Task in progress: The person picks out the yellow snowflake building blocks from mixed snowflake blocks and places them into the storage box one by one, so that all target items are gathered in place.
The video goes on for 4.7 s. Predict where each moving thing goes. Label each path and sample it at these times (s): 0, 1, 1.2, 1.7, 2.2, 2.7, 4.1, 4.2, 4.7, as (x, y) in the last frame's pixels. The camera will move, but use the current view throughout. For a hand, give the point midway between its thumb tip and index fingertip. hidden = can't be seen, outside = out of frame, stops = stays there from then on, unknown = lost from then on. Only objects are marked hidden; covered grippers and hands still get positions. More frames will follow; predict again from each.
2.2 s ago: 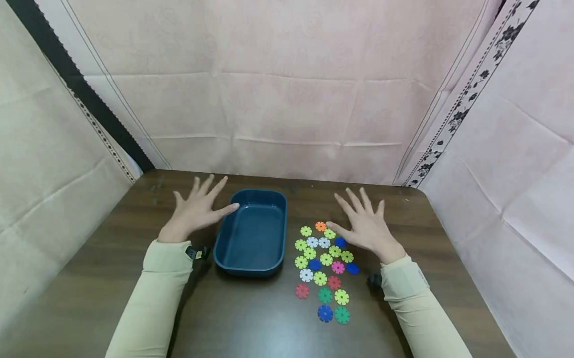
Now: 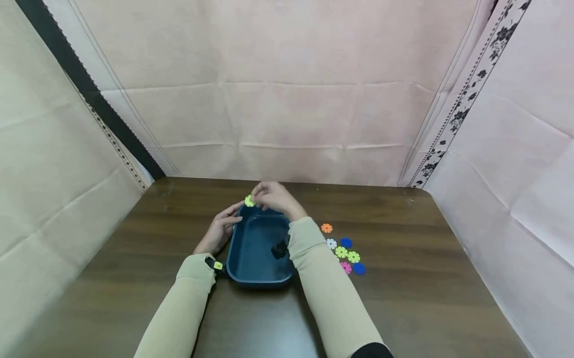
yellow snowflake block: (249, 201) (255, 223) stops
right hand: (251, 198) (286, 200) (305, 214) (309, 230) (309, 231) (309, 230) (310, 223) stops

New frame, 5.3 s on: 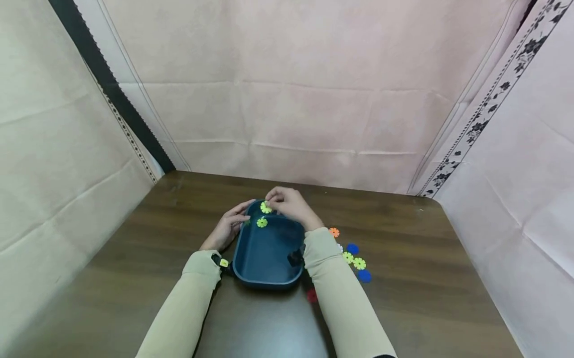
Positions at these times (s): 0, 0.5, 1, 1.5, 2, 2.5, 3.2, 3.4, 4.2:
yellow snowflake block: (266, 207) (274, 220) stops
right hand: (265, 203) (273, 214) (273, 214) (271, 212) (281, 193) (346, 215) (326, 239) (314, 245) (312, 247)

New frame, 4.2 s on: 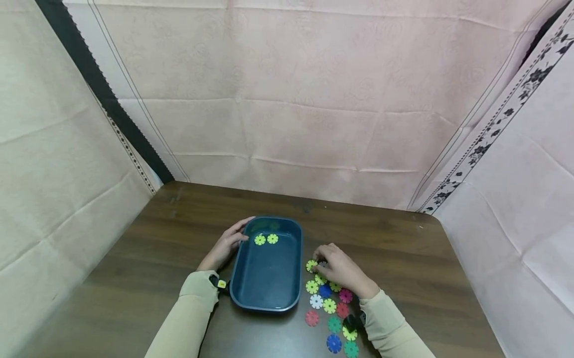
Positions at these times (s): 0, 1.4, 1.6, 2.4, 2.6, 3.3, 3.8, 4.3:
yellow snowflake block: (311, 266) (316, 253) (312, 247) (286, 239) stops
right hand: (311, 265) (316, 253) (310, 245) (280, 235) (278, 236) (286, 233) (303, 238) (343, 254)

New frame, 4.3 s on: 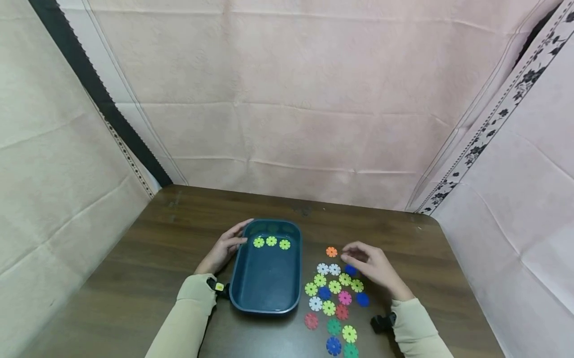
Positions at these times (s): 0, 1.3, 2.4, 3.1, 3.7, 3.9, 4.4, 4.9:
yellow snowflake block: (357, 285) (357, 285) (353, 282) (353, 282) (354, 281) (356, 280) (357, 278) (312, 231)
right hand: (342, 255) (357, 285) (356, 284) (352, 284) (352, 283) (355, 281) (359, 275) (312, 227)

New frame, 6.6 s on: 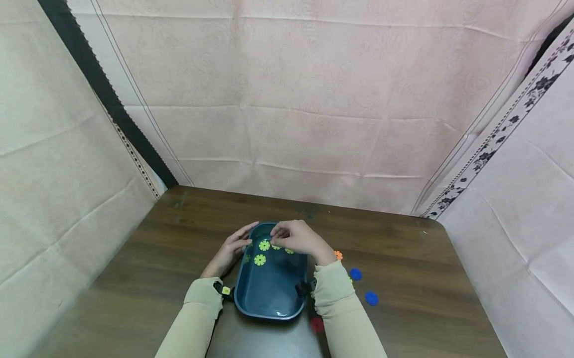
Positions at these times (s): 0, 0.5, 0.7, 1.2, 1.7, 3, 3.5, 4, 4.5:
right hand: (269, 240) (304, 238) (319, 242) (329, 264) (330, 283) (321, 286) stops

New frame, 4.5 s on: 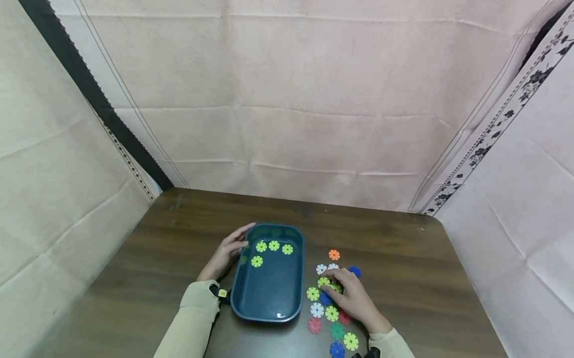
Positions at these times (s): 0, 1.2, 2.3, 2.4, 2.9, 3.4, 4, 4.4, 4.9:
yellow snowflake block: (324, 282) (323, 284) (281, 262) (275, 263) (272, 261) stops
right hand: (318, 282) (319, 283) (280, 259) (273, 260) (267, 257) (267, 255) (263, 255) (269, 252) (272, 254)

